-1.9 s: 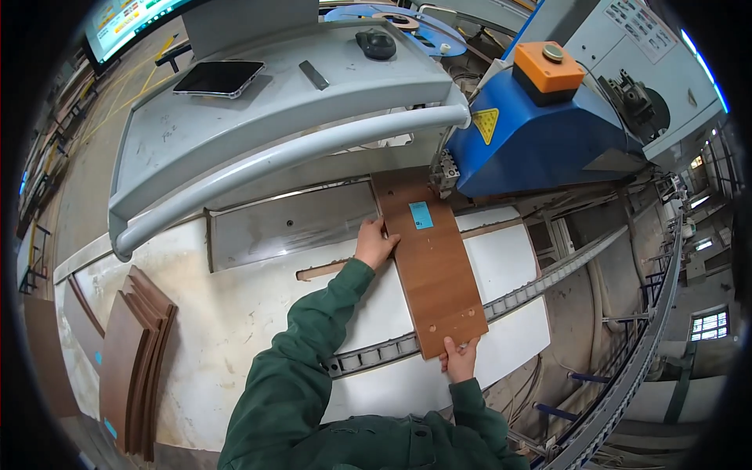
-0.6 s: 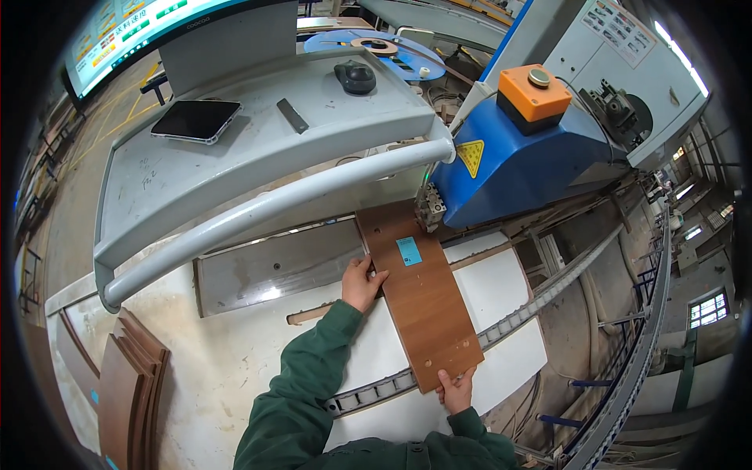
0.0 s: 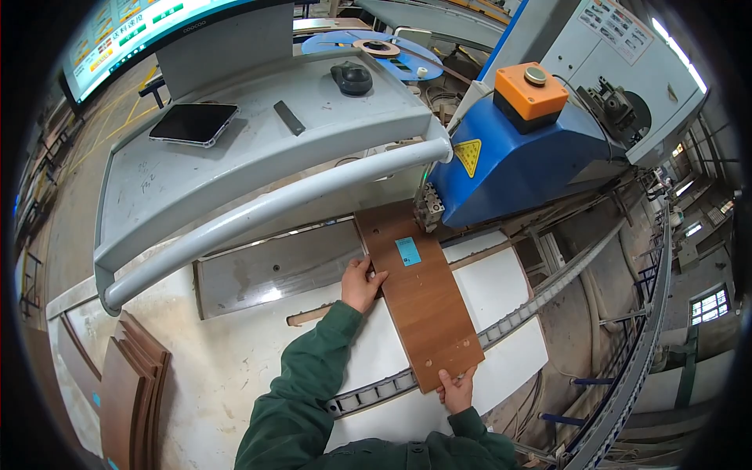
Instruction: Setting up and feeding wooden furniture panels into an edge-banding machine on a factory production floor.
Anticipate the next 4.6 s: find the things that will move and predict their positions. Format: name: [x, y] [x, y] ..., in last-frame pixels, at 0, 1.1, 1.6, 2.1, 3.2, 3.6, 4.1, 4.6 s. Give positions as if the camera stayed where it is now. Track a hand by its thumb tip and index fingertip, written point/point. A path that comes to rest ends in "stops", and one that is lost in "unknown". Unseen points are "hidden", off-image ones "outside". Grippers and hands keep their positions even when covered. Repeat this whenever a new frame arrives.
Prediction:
wide brown wooden panel with drilled holes: [421, 294] [426, 295] [454, 290] [492, 281] [532, 259] [618, 243] stops
narrow brown wooden panel with blue label: [119, 405] [119, 405] [119, 405] [119, 405] [119, 405] [119, 405] [119, 430] [121, 417]
left hand: [385, 274]/[373, 261] [383, 272]/[373, 259] [400, 262]/[388, 259] [431, 251]/[419, 248] [494, 226]/[488, 223] [514, 274]/[510, 252] [148, 397]/[106, 365] [154, 427]/[119, 386]
right hand: [442, 373]/[472, 360] [442, 370]/[471, 357] [458, 360]/[483, 349] [488, 344]/[507, 340] [539, 300]/[547, 294] [563, 300]/[559, 300] [505, 347]/[504, 339] [421, 379]/[416, 369]

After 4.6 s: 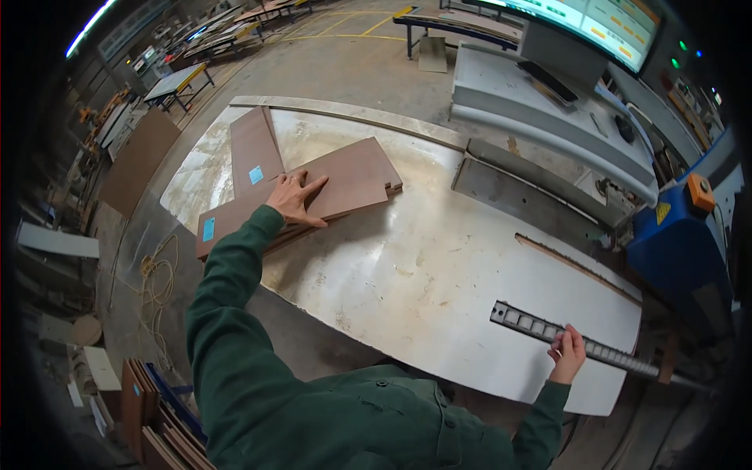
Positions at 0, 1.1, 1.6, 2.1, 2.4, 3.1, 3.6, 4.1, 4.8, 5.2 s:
narrow brown wooden panel with blue label: [300, 194] [673, 367] [600, 342] [583, 318] [579, 317] [584, 316] [584, 321] [583, 324] [582, 320] [587, 312]
left hand: [321, 227]/[325, 176] [677, 208]/[668, 212] [584, 294]/[580, 290] [576, 268]/[567, 242] [577, 264]/[570, 242] [575, 270]/[570, 248] [575, 267]/[570, 244] [574, 264]/[570, 243] [571, 267]/[568, 262] [580, 270]/[575, 268]
right hand: [569, 333]/[568, 326] [590, 427]/[628, 418] [582, 428]/[582, 421] [555, 405]/[564, 402] [545, 402]/[556, 404] [551, 399]/[563, 405] [549, 399]/[561, 404] [546, 397]/[556, 405] [545, 398]/[557, 403] [555, 391]/[564, 391]

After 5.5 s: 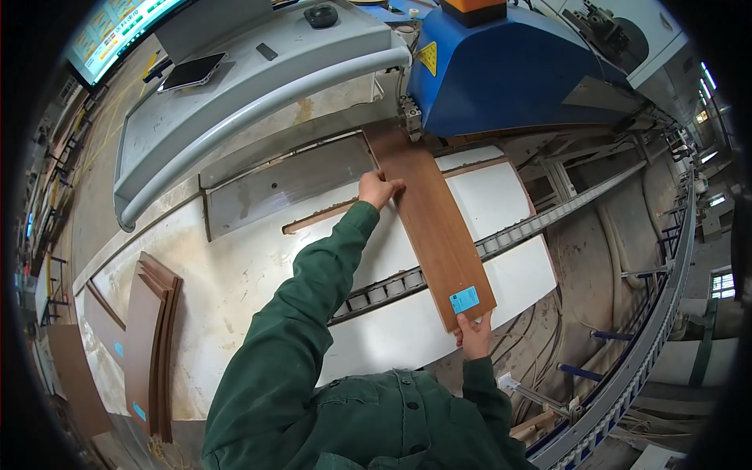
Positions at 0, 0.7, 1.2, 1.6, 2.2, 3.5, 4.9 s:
narrow brown wooden panel with blue label: [432, 221] [460, 203] [455, 186] [452, 183] [464, 182] [554, 178] [655, 193]
left hand: [399, 181]/[391, 184] [404, 183]/[397, 180] [403, 181]/[396, 175] [408, 182]/[402, 174] [431, 175]/[419, 168] [518, 153]/[498, 147] [166, 365]/[133, 326]
right hand: [460, 316]/[486, 302] [459, 319]/[486, 305] [462, 318]/[485, 305] [472, 313]/[496, 301] [488, 303]/[503, 292] [560, 258]/[565, 252] [459, 248]/[456, 240]

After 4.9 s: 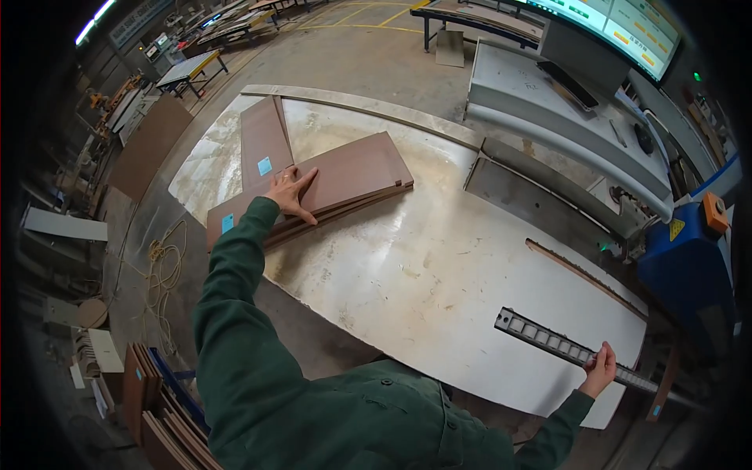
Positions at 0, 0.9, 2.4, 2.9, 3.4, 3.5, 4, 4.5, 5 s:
narrow brown wooden panel with blue label: [311, 188] [670, 344] [581, 350] [586, 339] [586, 336] [590, 335] [599, 323] stops
left hand: [312, 227]/[313, 170] [714, 295]/[691, 218] [579, 298]/[570, 304] [584, 297]/[570, 297] [582, 284]/[574, 273] [587, 284]/[578, 273] [597, 283]/[591, 273] [594, 283]/[591, 271] [591, 286]/[588, 275]
right hand: [605, 349]/[605, 344] [543, 431]/[590, 394] [553, 421]/[559, 425] [545, 413]/[556, 421] [538, 410]/[554, 414] [542, 407]/[557, 411] [555, 397]/[567, 403] stops

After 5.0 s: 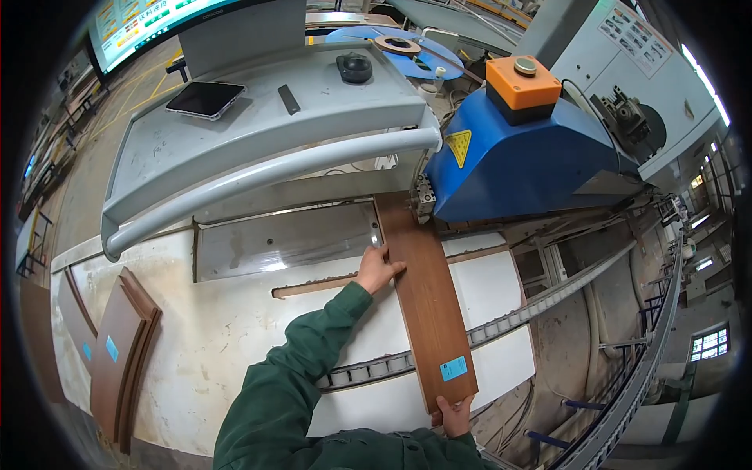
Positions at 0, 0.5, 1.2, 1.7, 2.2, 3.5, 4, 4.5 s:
narrow brown wooden panel with blue label: [429, 300] [434, 299] [459, 306] [468, 302] [474, 300] [513, 290] [536, 282] [627, 266]
left hand: [403, 267]/[396, 254] [407, 265]/[398, 254] [433, 262]/[419, 252] [441, 261]/[425, 246] [447, 260]/[433, 245] [498, 248]/[476, 226] [524, 236]/[503, 228] [447, 335]/[445, 312]
right hand: [441, 398]/[462, 389] [446, 397]/[467, 386] [468, 386]/[487, 375] [474, 386]/[492, 373] [481, 386]/[499, 373] [525, 361]/[535, 348] [546, 339]/[553, 330] [556, 356]/[557, 352]

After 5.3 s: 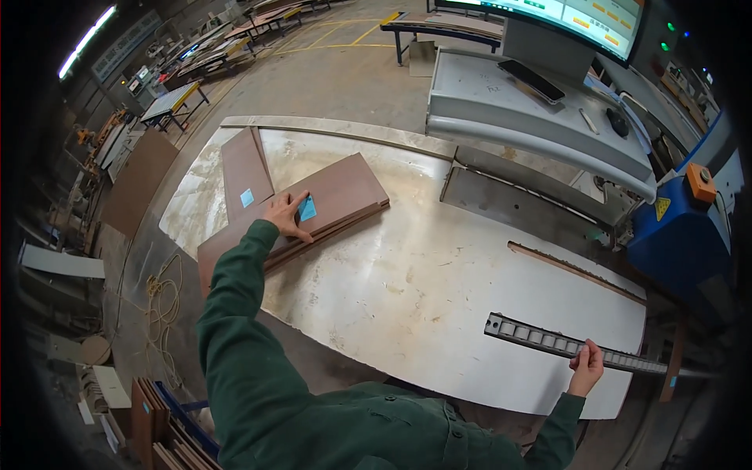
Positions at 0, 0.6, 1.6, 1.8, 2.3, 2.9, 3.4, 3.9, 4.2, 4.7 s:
narrow brown wooden panel with blue label: [291, 219] [446, 223] [594, 368] [582, 354] [575, 332] [583, 318] [590, 311] [589, 311] [590, 312] [597, 315]
left hand: [309, 245]/[305, 193] [446, 219]/[430, 139] [583, 323]/[576, 328] [572, 306]/[566, 310] [568, 283]/[560, 283] [577, 275]/[570, 267] [584, 268]/[580, 261] [583, 268]/[574, 262] [585, 270]/[575, 262] [595, 274]/[586, 263]
right hand: [586, 347]/[586, 342] [535, 381]/[553, 349] [587, 439]/[585, 430] [565, 430]/[567, 424] [545, 418]/[553, 417] [546, 400]/[561, 408] [555, 393]/[565, 396] [556, 392]/[565, 396] [557, 393]/[567, 395] [561, 394]/[575, 397]

